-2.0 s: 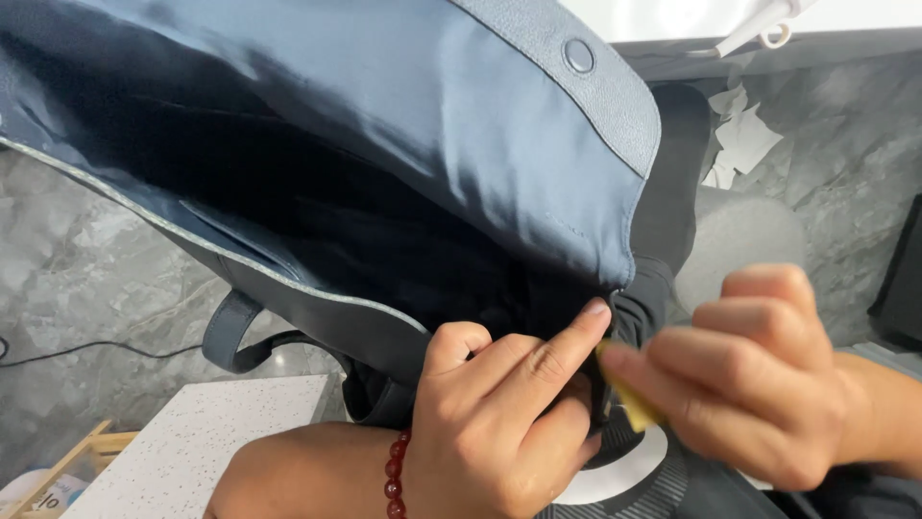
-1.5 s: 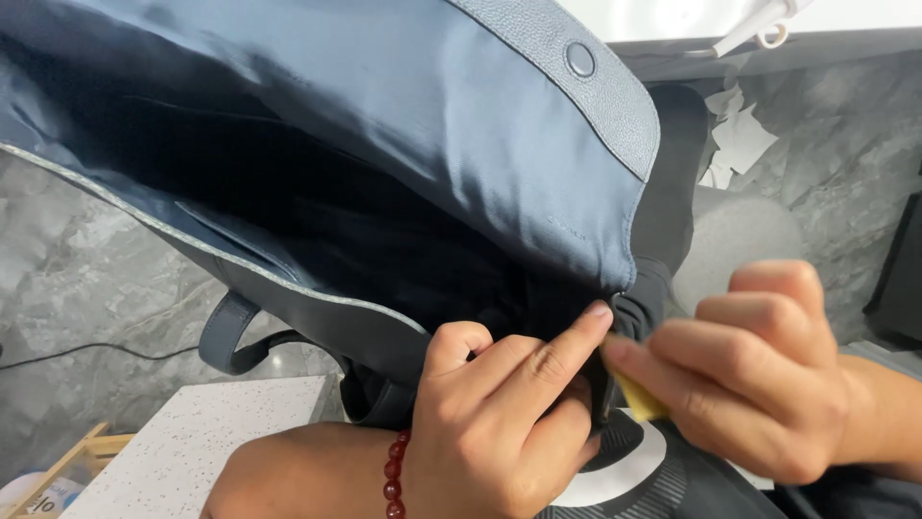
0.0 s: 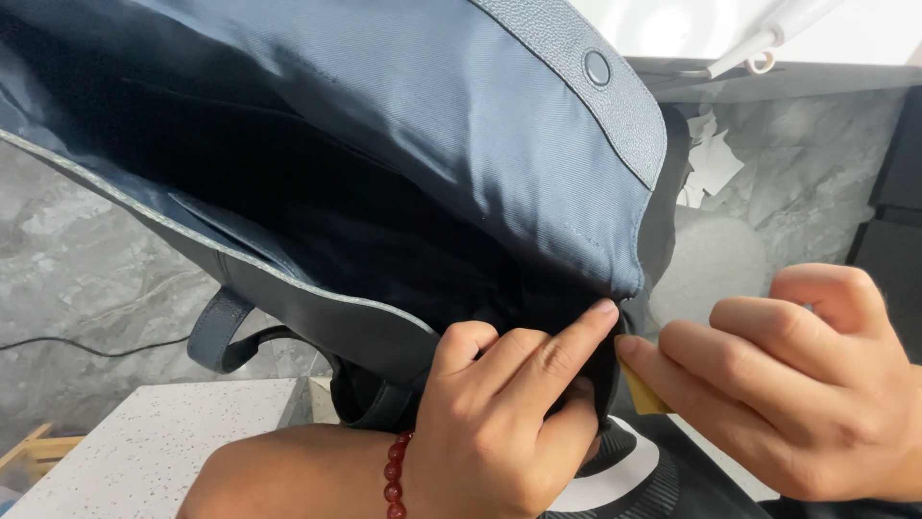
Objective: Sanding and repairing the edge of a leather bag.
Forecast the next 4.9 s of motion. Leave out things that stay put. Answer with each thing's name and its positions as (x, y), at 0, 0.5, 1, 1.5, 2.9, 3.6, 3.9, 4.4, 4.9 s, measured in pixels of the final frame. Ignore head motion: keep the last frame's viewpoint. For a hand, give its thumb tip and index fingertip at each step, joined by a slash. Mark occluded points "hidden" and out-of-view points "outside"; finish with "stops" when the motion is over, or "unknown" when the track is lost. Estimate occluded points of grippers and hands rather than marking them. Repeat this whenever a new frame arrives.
blue leather bag: (375, 190) (377, 184) (380, 192) (383, 185) (392, 188) (392, 198) (393, 199) (386, 197) (392, 202)
yellow and black sandpaper piece: (644, 386) (729, 324) (682, 328) (655, 303) (677, 341) (703, 330) (659, 329) (650, 341) (644, 340)
left hand: (582, 409)/(538, 423) (577, 402)/(543, 414) (591, 386)/(565, 392) (595, 390)/(569, 406) (594, 403)/(576, 409) (583, 402)/(561, 426) (584, 406)/(566, 422) (580, 408)/(559, 425) (577, 405)/(554, 428)
right hand: (670, 383)/(634, 333) (692, 315)/(716, 281) (654, 336)/(654, 310) (624, 338)/(640, 316) (630, 328)/(648, 319) (659, 343)/(661, 323) (641, 351)/(644, 334) (646, 374)/(634, 332) (645, 362)/(647, 335)

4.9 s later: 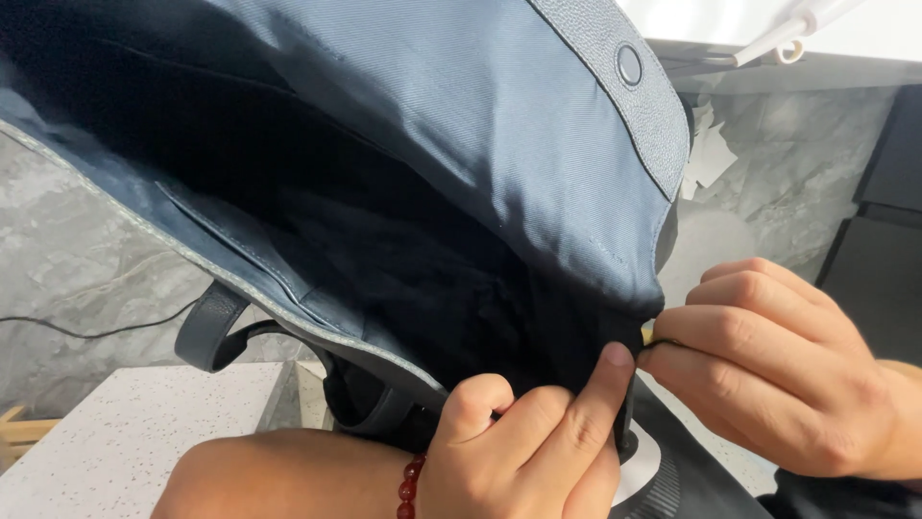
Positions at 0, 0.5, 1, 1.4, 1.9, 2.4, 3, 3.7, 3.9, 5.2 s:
blue leather bag: (389, 202) (389, 205) (385, 207) (386, 201) (381, 203) (374, 202) (376, 205) (379, 210) (370, 211) (389, 207)
yellow and black sandpaper piece: (655, 345) (672, 352) (660, 348) (660, 342) (725, 350) hidden hidden (720, 380) (711, 380) (723, 365)
left hand: (588, 416)/(563, 439) (586, 408)/(561, 449) (585, 415)/(567, 442) (584, 413)/(562, 449) (593, 415)/(560, 446) (592, 417)/(572, 431) (594, 430)/(564, 449) (602, 421)/(578, 437) stops
right hand: (656, 367)/(659, 340) (642, 357)/(670, 346) (648, 355)/(658, 343) (644, 350)/(666, 344) (674, 367)/(705, 350) (643, 395)/(674, 384) (650, 397)/(680, 379) (636, 376)/(690, 370) (632, 371)/(686, 364) (648, 374)/(691, 358)

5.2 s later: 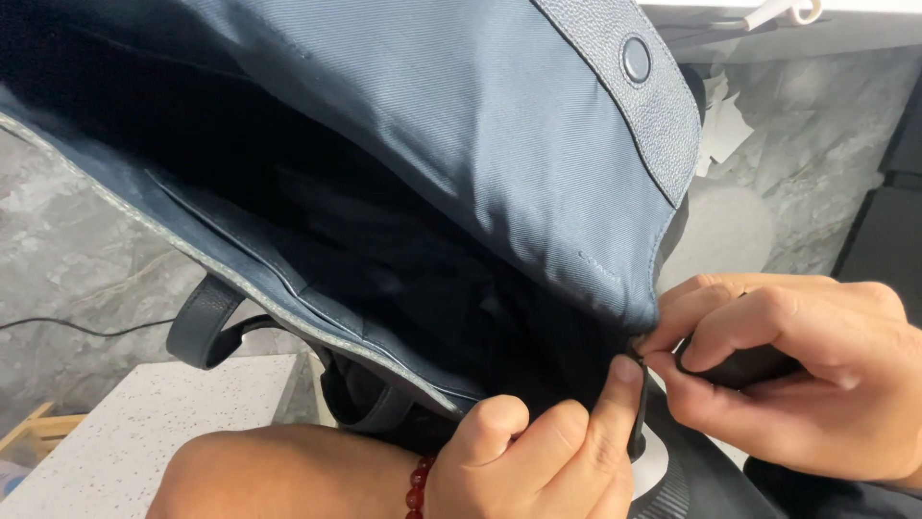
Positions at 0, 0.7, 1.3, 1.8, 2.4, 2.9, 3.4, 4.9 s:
blue leather bag: (389, 199) (385, 202) (381, 200) (381, 198) (382, 196) (384, 192) (389, 195) (375, 216)
yellow and black sandpaper piece: (735, 363) (700, 382) (699, 370) (704, 379) (695, 380) (673, 386) (702, 385) (715, 394)
left hand: (607, 425)/(573, 448) (607, 433)/(574, 451) (591, 433)/(561, 458) (597, 440)/(572, 447) (596, 435)/(559, 463) (600, 437)/(578, 450) (608, 433)/(572, 465) (587, 441)/(558, 473)
right hand: (655, 371)/(700, 356) (645, 397)/(685, 379) (637, 367)/(692, 370) (654, 406)/(666, 382) (651, 381)/(691, 370) (674, 432)/(663, 381) (651, 367)/(703, 381) (661, 402)/(727, 406)

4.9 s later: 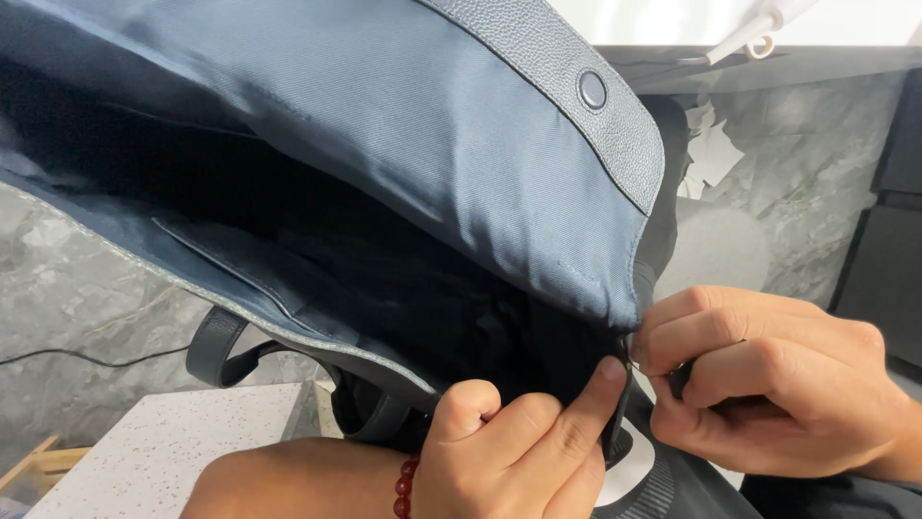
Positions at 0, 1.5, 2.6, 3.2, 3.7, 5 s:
blue leather bag: (369, 216) (337, 216) (355, 207) stops
yellow and black sandpaper piece: (689, 378) (735, 265) hidden hidden (675, 384) (646, 373)
left hand: (572, 427)/(545, 458) (588, 433)/(552, 421) (586, 426)/(549, 451) (584, 423)/(545, 450) (562, 401)/(542, 415) (587, 390)/(557, 419)
right hand: (640, 388)/(698, 388) (668, 265)/(709, 256) (644, 365)/(643, 341) (625, 373)/(636, 352) (643, 353)/(666, 332) (643, 379)/(605, 365)

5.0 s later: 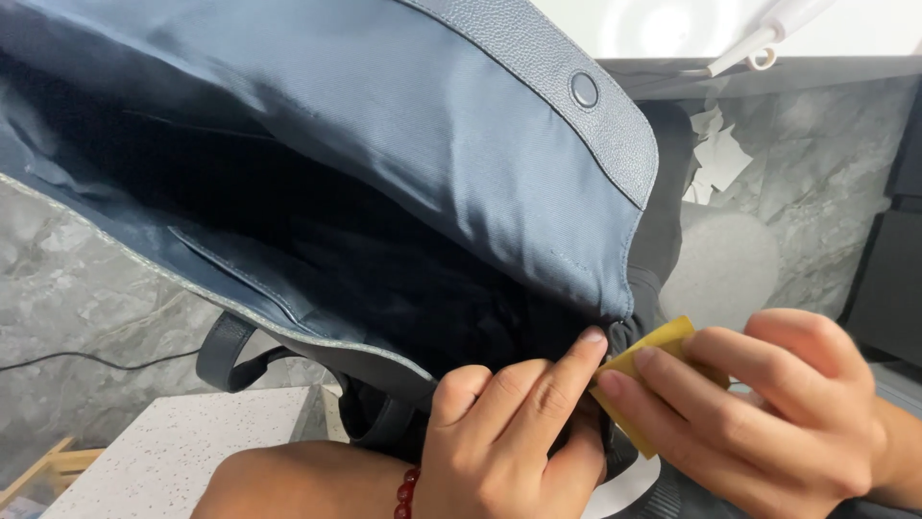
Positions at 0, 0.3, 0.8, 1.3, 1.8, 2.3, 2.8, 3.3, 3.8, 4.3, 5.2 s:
yellow and black sandpaper piece: (648, 378) (652, 381) (662, 379) (660, 397) (639, 408) (638, 399) (635, 409) (632, 408) (642, 405) (688, 376) (674, 356)
left hand: (591, 394)/(562, 422) (595, 401)/(567, 428) (590, 397)/(553, 438) (599, 418)/(563, 446) (603, 426)/(568, 440) (593, 415)/(561, 434) (589, 423)/(553, 447) (583, 432)/(550, 451) (596, 426)/(556, 452) (595, 420)/(559, 447) (589, 413)/(548, 453)
right hand: (646, 384)/(609, 370) (645, 384)/(617, 372) (658, 400)/(640, 358) (638, 380)/(665, 372) (644, 408)/(628, 390) (644, 413)/(633, 390) (645, 411)/(636, 387) (641, 409)/(633, 388) (653, 405)/(657, 382) (657, 357)/(658, 350) (635, 360)/(646, 355)

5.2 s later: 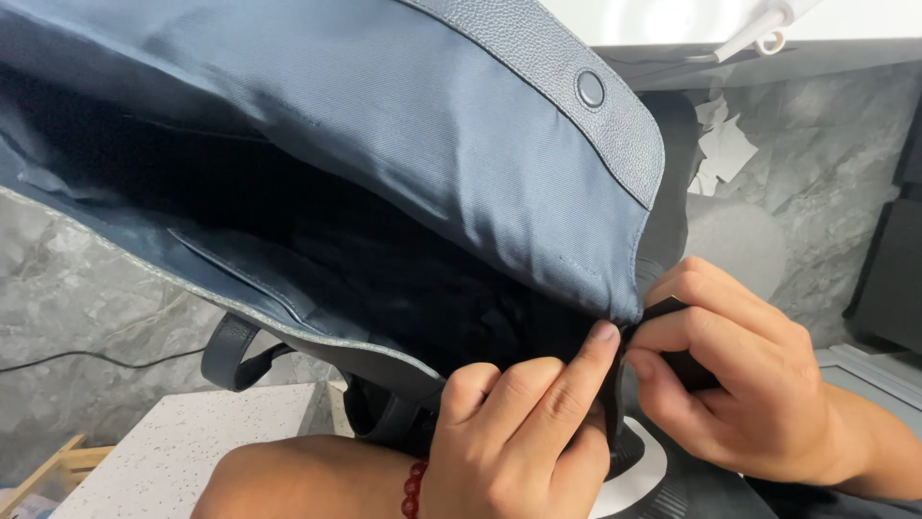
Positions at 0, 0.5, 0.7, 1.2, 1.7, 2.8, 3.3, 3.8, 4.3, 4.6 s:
blue leather bag: (369, 216) (364, 210) (365, 214) (362, 214) (360, 223) (424, 200) (385, 216) (343, 214) (320, 273) (299, 254)
yellow and black sandpaper piece: (677, 343) (705, 360) (742, 295) (709, 377) (648, 410) outside hidden hidden hidden hidden
left hand: (589, 403)/(548, 443) (581, 413)/(557, 425) (607, 445)/(563, 439) (606, 455)/(570, 440) (612, 453)/(572, 448) (585, 421)/(567, 403) (553, 446)/(534, 423) (504, 415)/(496, 420) (472, 336)/(497, 313) (458, 229)/(477, 207)
right hand: (638, 348)/(648, 343) (669, 383)/(683, 376) (698, 299)/(712, 302) (657, 330)/(710, 315) (660, 409)/(642, 357) (629, 479)/(663, 501) outside (498, 310)/(559, 279) (553, 392)/(598, 381) (561, 266)/(592, 247)

